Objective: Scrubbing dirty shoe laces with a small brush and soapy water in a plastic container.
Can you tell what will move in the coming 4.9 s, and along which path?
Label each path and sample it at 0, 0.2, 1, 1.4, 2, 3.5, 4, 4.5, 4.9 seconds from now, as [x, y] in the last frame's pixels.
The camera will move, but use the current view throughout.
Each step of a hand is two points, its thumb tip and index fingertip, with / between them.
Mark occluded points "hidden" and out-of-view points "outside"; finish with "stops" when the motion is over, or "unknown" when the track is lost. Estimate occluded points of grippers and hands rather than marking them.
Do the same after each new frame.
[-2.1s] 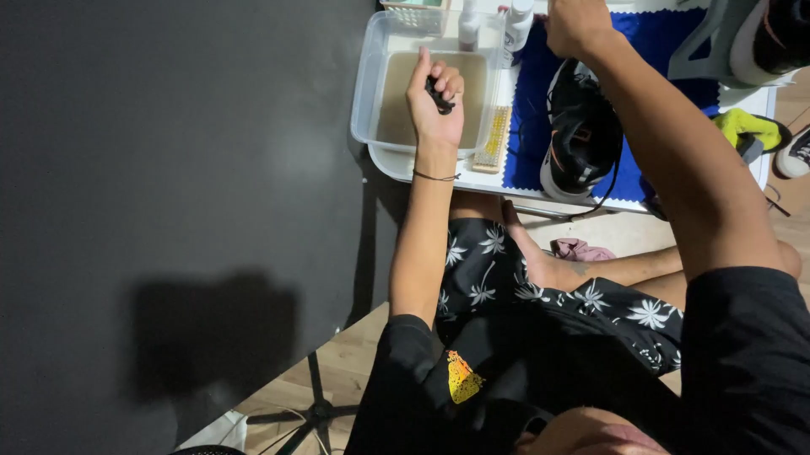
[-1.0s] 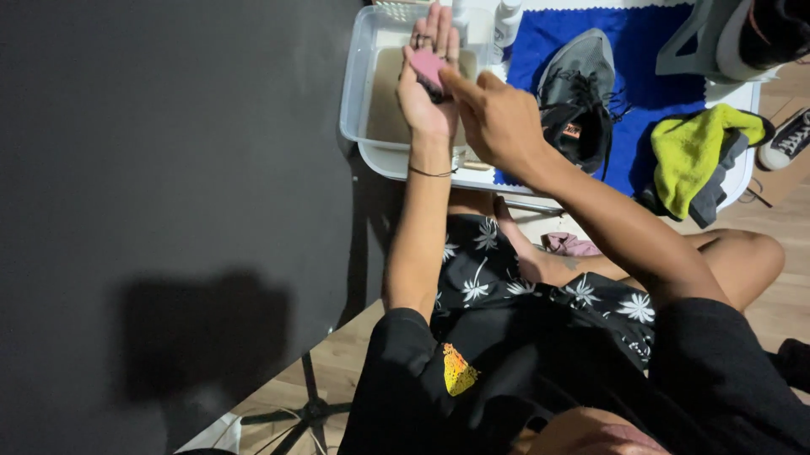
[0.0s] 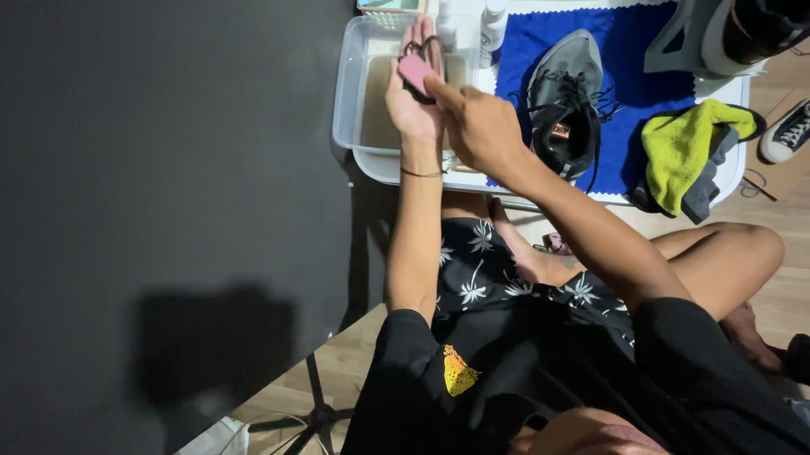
black shoelace: [420, 68] [415, 70] [431, 74] [451, 71] [445, 60] [419, 43] [412, 26] [415, 52] [416, 53]
small pink brush: [419, 75] [430, 95] [449, 43] outside [446, 14] outside outside [421, 3] outside
left hand: [398, 57]/[415, 22] [389, 48]/[408, 12] [405, 57]/[415, 30] [431, 37]/[432, 51] [422, 9]/[431, 6] outside outside [385, 26]/outside [398, 16]/outside
right hand: [443, 108]/[431, 80] [458, 125]/[444, 103] [478, 62]/[459, 39] [462, 19]/outside [481, 26]/[460, 5] [448, 10]/outside [450, 24]/[463, 34] [462, 30]/[457, 30] [462, 7]/outside

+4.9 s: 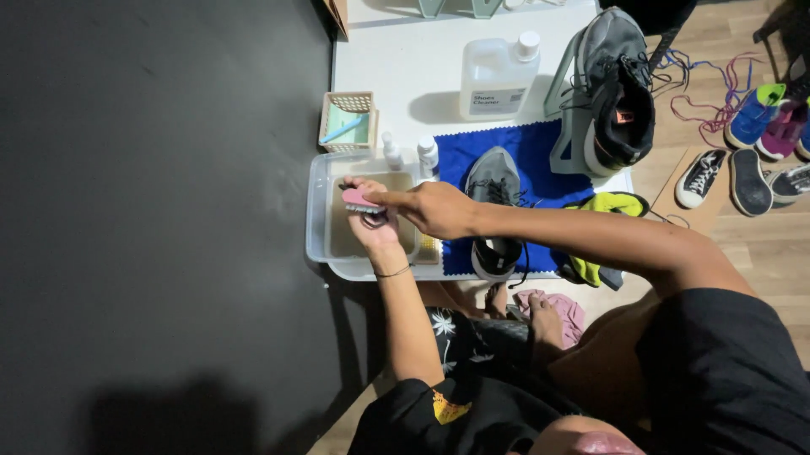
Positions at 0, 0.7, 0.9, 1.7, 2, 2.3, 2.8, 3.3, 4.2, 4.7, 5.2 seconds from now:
black shoelace: [372, 217] [376, 208] [368, 215] [378, 212] [360, 212] [377, 218] [379, 215] [381, 216] [373, 194] [377, 193] [405, 234]
small pink brush: [363, 201] [367, 188] [368, 199] [364, 191] [372, 217] [370, 205] [369, 204] [367, 204] [376, 170] [371, 190] [382, 239]
left hand: [354, 194]/[346, 182] [359, 186]/[353, 162] [357, 186]/[344, 158] [355, 192]/[345, 166] [335, 184]/[326, 160] [356, 191]/[346, 166] [361, 188]/[354, 164] [356, 189]/[356, 164] [338, 177]/[344, 152] [357, 178]/[359, 158] [371, 187]/[389, 163]
right hand: [398, 212]/[380, 206] [401, 203]/[373, 190] [400, 211]/[385, 207] [395, 209]/[374, 194] [401, 236]/[379, 220] [396, 232]/[379, 212] [394, 227]/[374, 204] [399, 228]/[376, 206] [401, 183]/[395, 166] [393, 206]/[398, 191] [408, 232]/[418, 227]

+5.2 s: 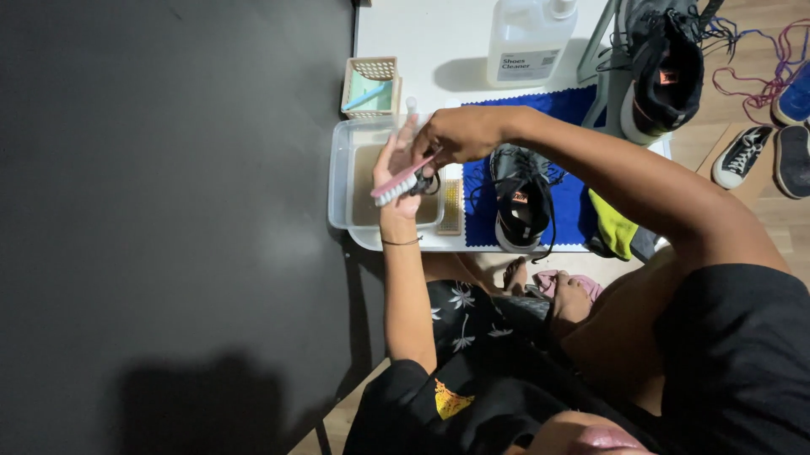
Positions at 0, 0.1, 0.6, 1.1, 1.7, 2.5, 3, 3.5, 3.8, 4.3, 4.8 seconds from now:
black shoelace: [424, 182] [429, 185] [420, 164] [413, 154] [391, 148] [395, 159] [388, 155] [386, 151] [398, 148] [385, 146] [374, 150]
small pink brush: [401, 182] [404, 183] [390, 147] [393, 111] [393, 166] [387, 127] [395, 155] [386, 143] [409, 134] [405, 160] [386, 158]
left hand: [391, 135]/[410, 111] [391, 146]/[412, 136] [389, 130]/[409, 127] [397, 133]/[405, 126] [367, 133]/[373, 101] [371, 143]/[382, 130] [361, 125]/[370, 98] [361, 119]/[369, 87] [369, 122]/[383, 89] [357, 122]/[368, 90] [346, 126]/[355, 99]
right hand: [429, 174]/[438, 171] [424, 173]/[433, 166] [426, 144]/[403, 112] [422, 110]/[409, 96] [426, 188]/[408, 169] [417, 151]/[403, 127] [422, 178]/[410, 159] [417, 168]/[400, 148] [439, 150]/[425, 135] [431, 178]/[418, 157] [421, 185]/[401, 157]

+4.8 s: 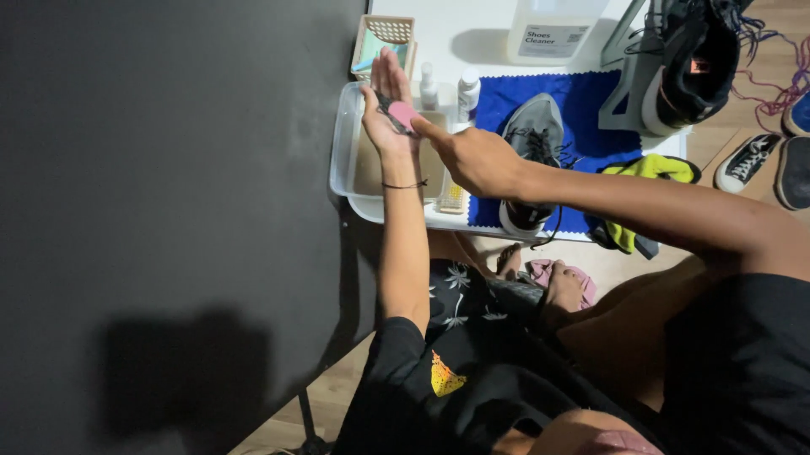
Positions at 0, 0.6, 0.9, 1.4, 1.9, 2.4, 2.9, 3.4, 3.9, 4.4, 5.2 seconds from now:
black shoelace: [390, 114] [402, 135] [399, 133] [393, 126] [403, 137] [407, 142] [391, 128] [393, 140] [382, 133] [400, 125] [391, 124]
small pink brush: [405, 116] [409, 105] [407, 104] [402, 103] [386, 108] [385, 123] [369, 117] [381, 106] [408, 83] [412, 109] [395, 115]
left hand: [363, 85]/[376, 56] [372, 107]/[387, 126] [378, 110]/[385, 122] [377, 109]/[387, 119] [396, 118]/[396, 111] [386, 112]/[393, 108] [376, 108]/[388, 112] [384, 127]/[391, 135] [379, 126]/[388, 115] [376, 104]/[403, 108] [378, 99]/[390, 79]
right hand: [438, 149]/[420, 118] [440, 123]/[419, 110] [437, 122]/[416, 111] [431, 120]/[414, 111] [414, 122]/[394, 109] [409, 134]/[395, 114] [396, 127]/[398, 113] [409, 131]/[412, 123] [436, 112]/[421, 82] [440, 156]/[426, 121] [425, 158]/[408, 126]

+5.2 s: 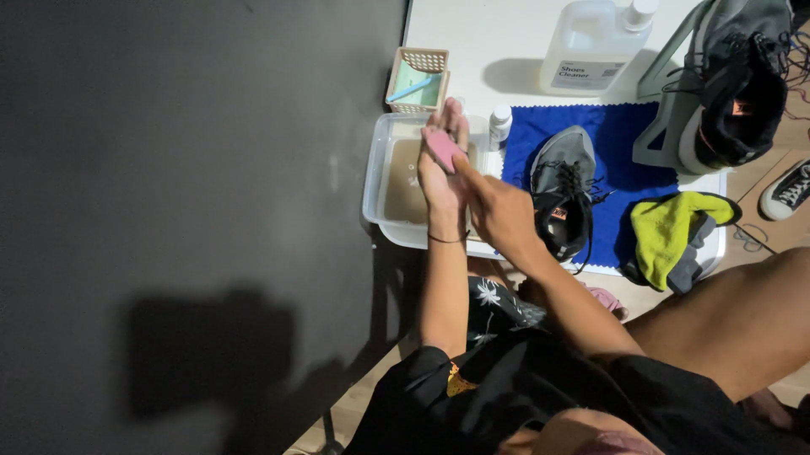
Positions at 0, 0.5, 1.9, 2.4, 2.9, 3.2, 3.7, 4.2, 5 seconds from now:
black shoelace: [435, 152] [445, 160] [436, 159] [440, 165] [441, 167] [437, 171] [448, 177] [435, 181] [440, 158]
small pink brush: [443, 148] [448, 147] [465, 181] [456, 158] [442, 154] [438, 154] [440, 151] [453, 188] [448, 150]
left hand: [424, 128]/[436, 110] [429, 139]/[442, 110] [411, 144]/[417, 119] [416, 141]/[429, 132] [427, 144]/[438, 117] [432, 149]/[444, 127] [422, 154]/[435, 127] [398, 143]/[415, 139] [417, 143]/[444, 121]
right hand: [470, 188]/[456, 158] [475, 188]/[462, 158] [489, 220]/[474, 189] [479, 198]/[464, 168] [464, 198]/[450, 171] [465, 193]/[448, 163] [465, 189]/[448, 159] [483, 218]/[465, 192] [472, 192]/[459, 165]

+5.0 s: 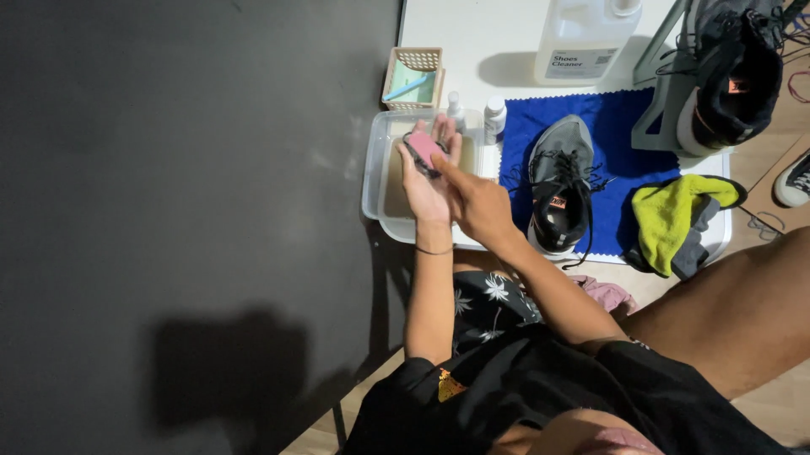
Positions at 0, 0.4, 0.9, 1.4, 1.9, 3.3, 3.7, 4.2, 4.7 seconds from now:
black shoelace: [420, 157] [420, 151] [428, 166] [427, 174] [415, 159] [424, 175] [425, 177] hidden hidden
small pink brush: [425, 148] [428, 143] [431, 146] [423, 162] [446, 162] [431, 164] [414, 156] [429, 167] [447, 175]
left hand: [396, 143]/[422, 119] [411, 143]/[423, 119] [409, 149]/[423, 123] [405, 148]/[416, 122] [378, 144]/[396, 115] [403, 156]/[413, 148] [411, 169]/[415, 158] [431, 163]/[415, 143] [396, 149]/[415, 149]
right hand: [453, 188]/[438, 162] [454, 186]/[436, 153] [454, 190]/[438, 159] [451, 204]/[433, 174] [465, 197]/[453, 168] [436, 196]/[443, 183] [428, 181]/[438, 165] [451, 194]/[440, 174] [466, 201]/[455, 190]

